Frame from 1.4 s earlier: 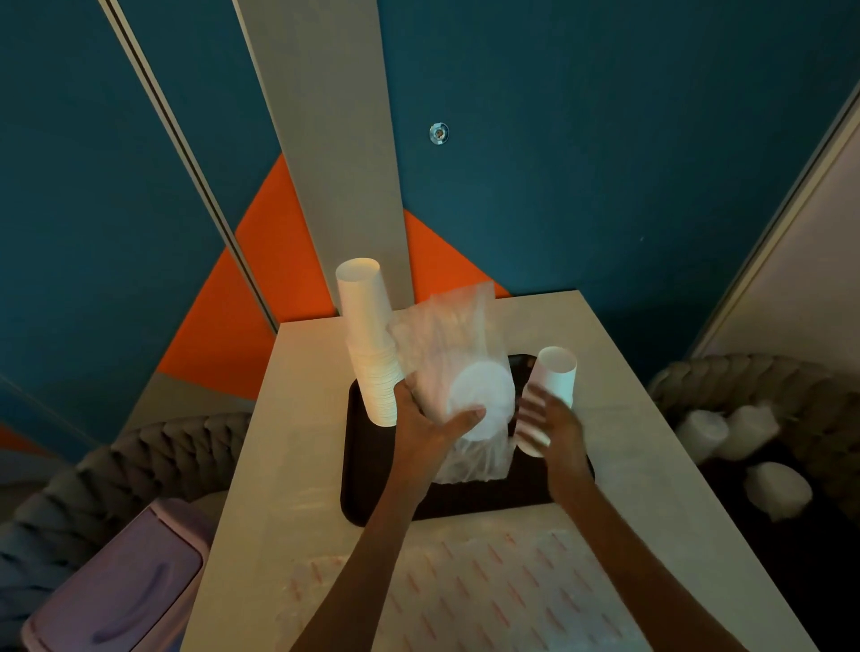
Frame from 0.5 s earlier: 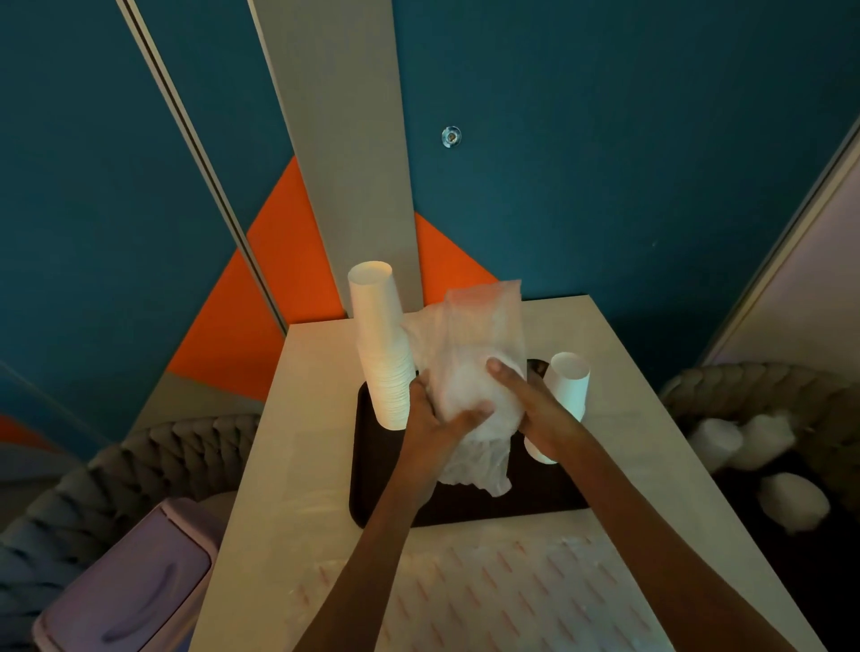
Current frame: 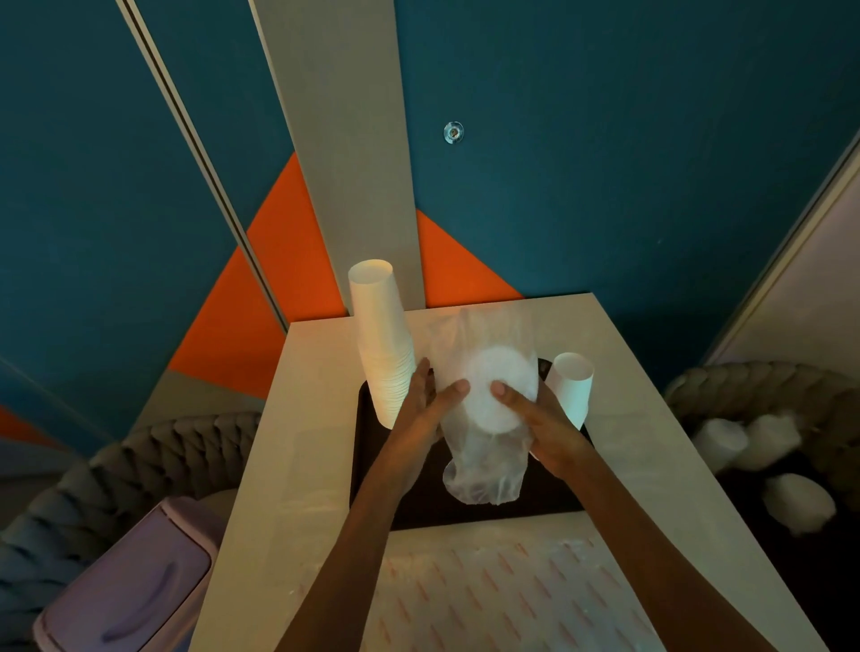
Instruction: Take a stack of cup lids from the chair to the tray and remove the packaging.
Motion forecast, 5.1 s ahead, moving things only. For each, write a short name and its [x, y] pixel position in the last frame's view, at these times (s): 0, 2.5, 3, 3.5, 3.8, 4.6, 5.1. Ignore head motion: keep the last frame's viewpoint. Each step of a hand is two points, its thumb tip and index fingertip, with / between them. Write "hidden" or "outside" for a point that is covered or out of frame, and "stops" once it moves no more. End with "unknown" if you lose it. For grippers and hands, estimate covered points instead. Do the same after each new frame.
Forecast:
clear plastic bag of white cup lids: [486, 401] [485, 440] [486, 446] [502, 436] [500, 434] [505, 423] [498, 427]
left hand: [478, 391]/[447, 355] [465, 388]/[458, 410] [451, 387]/[457, 412] [465, 417]/[467, 411] [456, 411]/[449, 404] [495, 457]/[478, 406] [514, 455]/[472, 370]

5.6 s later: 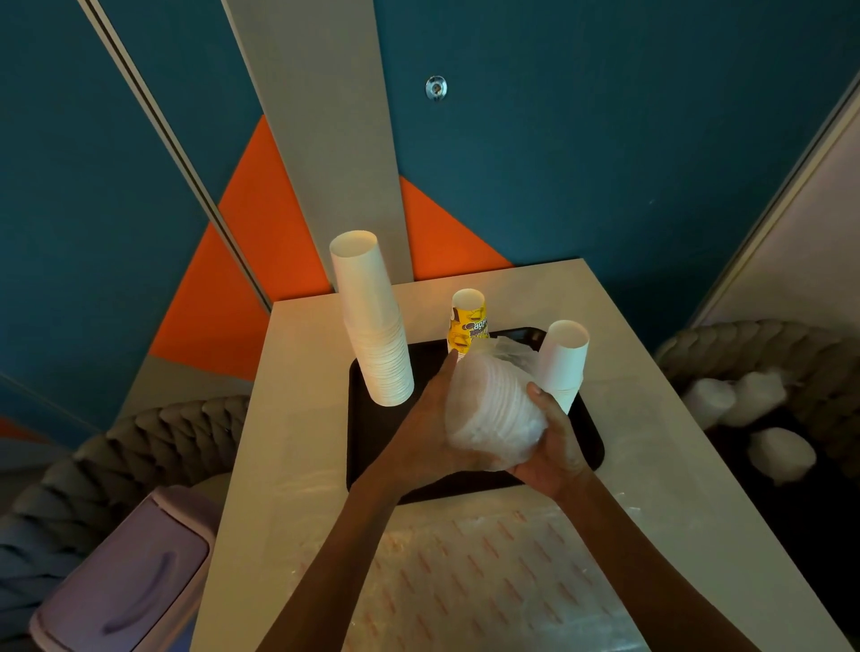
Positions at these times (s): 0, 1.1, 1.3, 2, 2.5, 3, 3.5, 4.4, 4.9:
clear plastic bag of white cup lids: [494, 403] [500, 408] [501, 408] [491, 411] [487, 410] [493, 405] [492, 417] [492, 426] [492, 429]
left hand: [495, 450]/[464, 353] [479, 387]/[479, 392] [477, 392]/[472, 380] [485, 396]/[462, 369] [445, 395]/[441, 367] [481, 377]/[468, 357] [487, 410]/[469, 379] [477, 414]/[465, 385] [467, 415]/[457, 392]
right hand: [536, 399]/[500, 368] [533, 403]/[494, 374] [534, 402]/[495, 373] [529, 387]/[483, 373] [526, 395]/[484, 375] [514, 389]/[484, 369] [505, 402]/[484, 379] [481, 400]/[484, 388] [492, 395]/[486, 396]

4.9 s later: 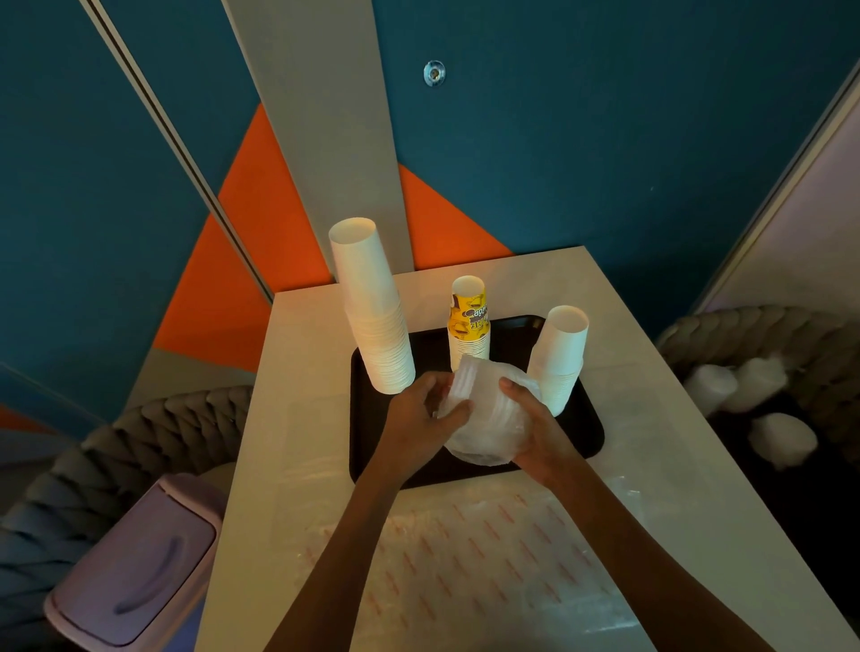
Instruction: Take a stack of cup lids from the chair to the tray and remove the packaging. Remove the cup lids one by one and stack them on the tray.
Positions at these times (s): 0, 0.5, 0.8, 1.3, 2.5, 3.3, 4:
clear plastic bag of white cup lids: [492, 413] [486, 410] [487, 401] [485, 385] [475, 392] [458, 390] [473, 390]
round white cup lid: [460, 386] [454, 366] [394, 345] [400, 419] [402, 417] [392, 415] [392, 415]
left hand: [467, 399]/[457, 377] [438, 348]/[428, 350] [372, 349]/[369, 346] [385, 413]/[378, 414] [425, 442]/[383, 397] [416, 354]/[417, 365] [466, 371]/[429, 338]
right hand: [492, 378]/[485, 381] [505, 380]/[482, 367] [511, 381]/[495, 368] [504, 362]/[494, 358] [498, 368]/[484, 371] [473, 366]/[459, 367] [479, 375]/[466, 365]

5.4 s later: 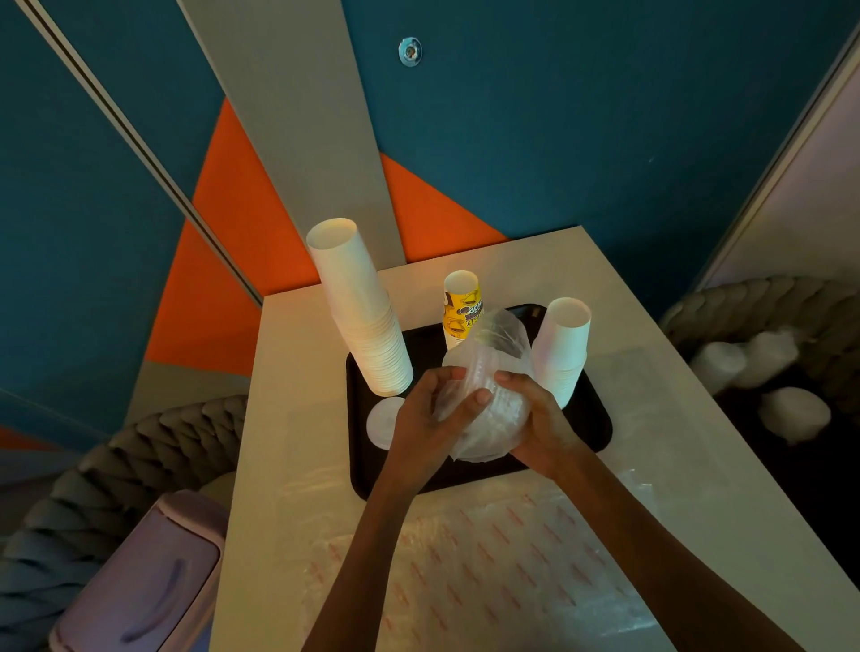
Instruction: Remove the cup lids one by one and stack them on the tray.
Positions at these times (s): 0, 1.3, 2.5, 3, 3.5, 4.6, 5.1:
clear plastic bag of white cup lids: [486, 390] [490, 383] [491, 392] [493, 398] [494, 405] [494, 406] [485, 412]
round white cup lid: hidden hidden hidden hidden [479, 378] [471, 379] [453, 385]
left hand: [485, 391]/[466, 371] [437, 392]/[438, 375] [480, 389]/[473, 360] [483, 398]/[471, 361] [479, 401]/[474, 366] [476, 391]/[466, 359] [428, 381]/[419, 346]
right hand: [506, 389]/[470, 364] [514, 372]/[482, 348] [504, 376]/[469, 355] [505, 378]/[471, 356] [518, 387]/[479, 360] [494, 379]/[476, 362] [476, 380]/[476, 369]

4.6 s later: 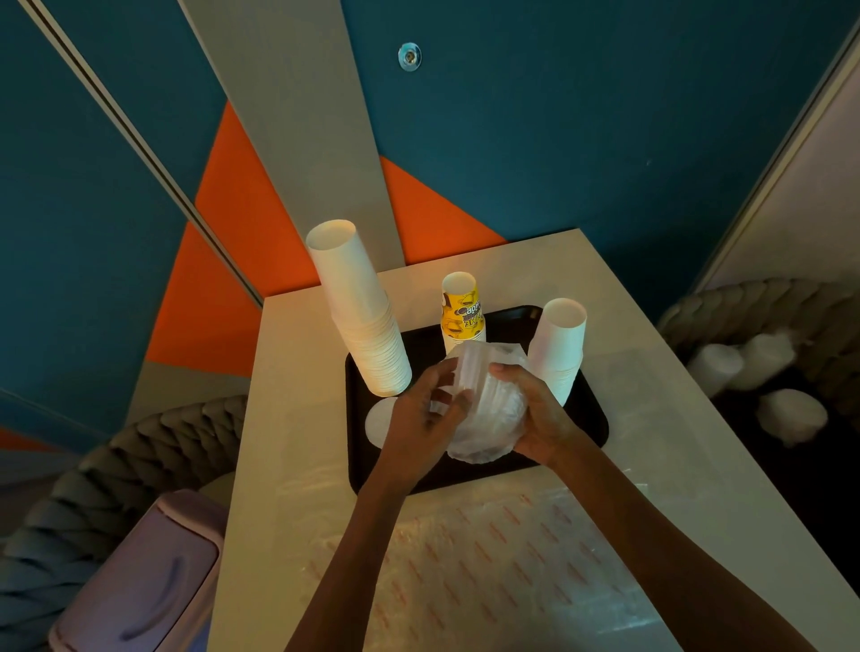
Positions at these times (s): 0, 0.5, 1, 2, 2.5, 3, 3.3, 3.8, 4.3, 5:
clear plastic bag of white cup lids: [490, 405] [481, 411] [467, 423] [461, 394] [465, 394] [463, 393] [463, 392] [455, 388] [464, 402] [468, 404]
round white cup lid: [468, 378] [450, 384] [430, 394] [386, 419] stops
left hand: [472, 389]/[463, 358] [426, 379]/[417, 346] [428, 394]/[401, 370] [376, 413]/[363, 404] [423, 423]/[367, 395] [420, 430]/[365, 399] [421, 428]/[362, 399] [433, 360]/[430, 347] [467, 393]/[456, 360] [461, 383]/[452, 362]
right hand: [489, 377]/[473, 361] [473, 379]/[473, 369] [463, 390]/[456, 389] [468, 371]/[458, 376] [473, 373]/[460, 375] [474, 374]/[461, 373] [473, 374]/[460, 372] [460, 368]/[445, 369] [468, 362]/[451, 372] [468, 373]/[450, 375]

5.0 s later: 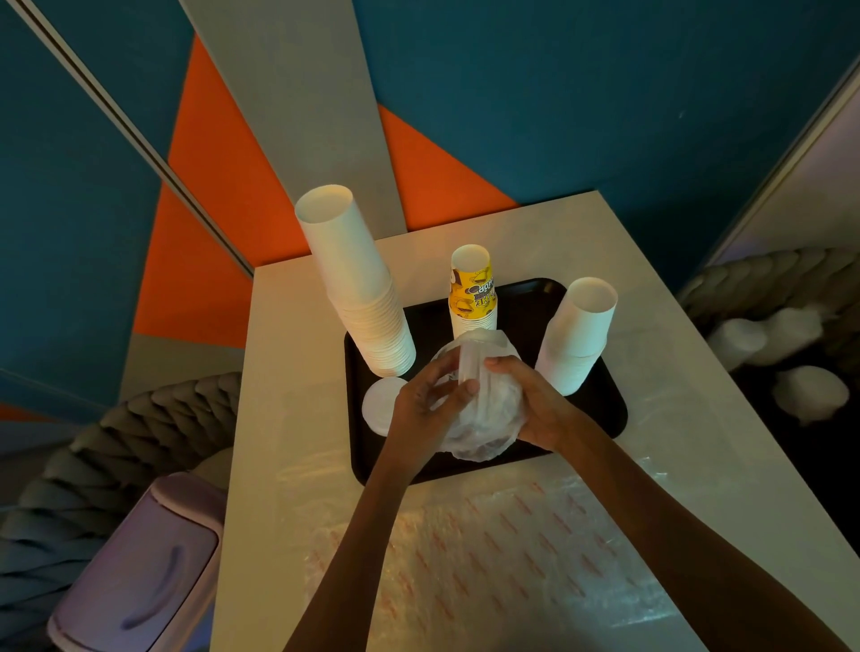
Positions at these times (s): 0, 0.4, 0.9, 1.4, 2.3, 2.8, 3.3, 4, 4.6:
clear plastic bag of white cup lids: [484, 398] [482, 398] [478, 397] [470, 403] [477, 386] [475, 383] [479, 383] [478, 380] [460, 385]
round white cup lid: [466, 371] [465, 370] [453, 372] [440, 378] [389, 402] [389, 402] [389, 399] [390, 400] [386, 389]
left hand: [478, 379]/[466, 350] [479, 378]/[464, 350] [468, 379]/[447, 342] [442, 375]/[415, 352] [377, 393]/[364, 387] [389, 383]/[357, 376] [422, 404]/[358, 379] [423, 413]/[365, 376] [411, 359]/[400, 342]
right hand: [483, 364]/[462, 363] [479, 366]/[459, 362] [468, 365]/[461, 365] [468, 374]/[460, 382] [485, 358]/[480, 363] [481, 359]/[474, 361] [486, 361]/[476, 360] [483, 362]/[473, 358] [467, 363]/[449, 362]

